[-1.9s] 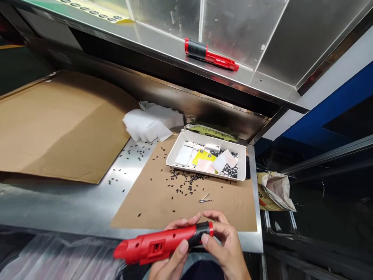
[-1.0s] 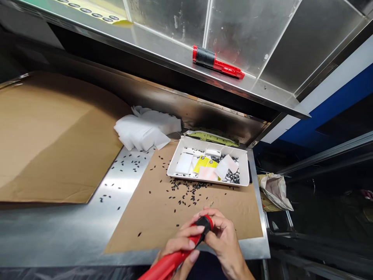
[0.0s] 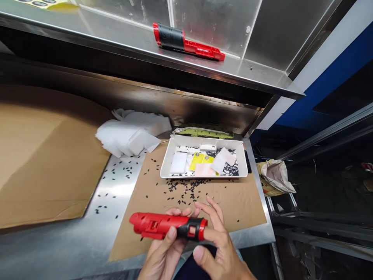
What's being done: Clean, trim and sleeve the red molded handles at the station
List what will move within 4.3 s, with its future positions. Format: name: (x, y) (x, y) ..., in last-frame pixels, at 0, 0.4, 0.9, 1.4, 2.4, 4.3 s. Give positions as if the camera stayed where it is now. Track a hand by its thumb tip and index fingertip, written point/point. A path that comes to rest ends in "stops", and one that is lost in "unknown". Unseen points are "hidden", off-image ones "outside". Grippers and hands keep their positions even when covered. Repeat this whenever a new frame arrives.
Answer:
red and black molded handle: (169, 227) (171, 223) (161, 219) (142, 188) (171, 220) (191, 236)
metal nail clipper: (209, 206) (209, 206) (209, 206) (210, 204) (219, 198) (210, 265)
left hand: (173, 224)/(175, 213) (166, 218)/(174, 207) (163, 216)/(169, 200) (157, 183)/(154, 173) (172, 216)/(182, 207) (185, 224)/(189, 207)
right hand: (192, 255)/(183, 233) (198, 247)/(195, 233) (203, 246)/(195, 226) (217, 209)/(211, 200) (213, 200)/(215, 199) (211, 269)/(210, 263)

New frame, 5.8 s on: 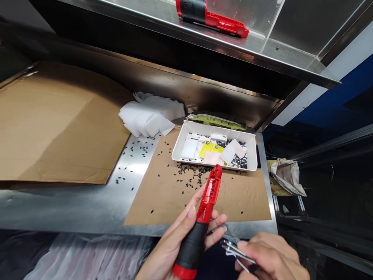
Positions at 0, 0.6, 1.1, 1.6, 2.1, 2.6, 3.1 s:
red and black molded handle: (202, 222) (204, 222) (207, 220) (207, 221) (209, 220) (211, 222) (208, 220)
metal nail clipper: hidden (215, 255) (218, 253) (225, 251) (220, 252) (224, 254) (220, 248)
left hand: (205, 207)/(201, 194) (207, 209)/(202, 193) (211, 208)/(203, 191) (207, 205)/(204, 191) (209, 204)/(206, 191) (211, 203)/(208, 191) (206, 204)/(205, 191)

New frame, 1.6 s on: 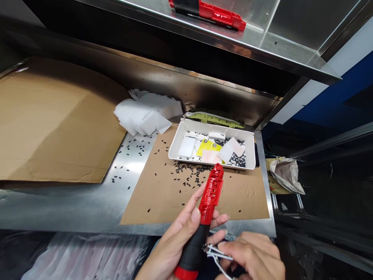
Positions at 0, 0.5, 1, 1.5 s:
right hand: (230, 254)/(217, 252) (212, 256)/(211, 255) (230, 249)/(221, 255) (213, 265)/(212, 253)

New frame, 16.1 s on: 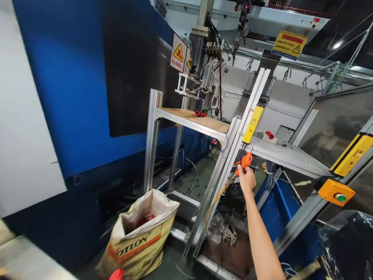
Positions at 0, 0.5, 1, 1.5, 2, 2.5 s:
red and black molded handle: hidden hidden (192, 251) (190, 261) (186, 260) (190, 263)
orange air blow gun: (246, 161) (287, 151) (258, 257) (242, 251) (236, 245) (236, 241)
right hand: (240, 167)/(243, 170) (280, 158)/(277, 154) (265, 268)/(257, 260) (249, 262)/(246, 252) (244, 260)/(243, 254) (244, 262)/(243, 256)

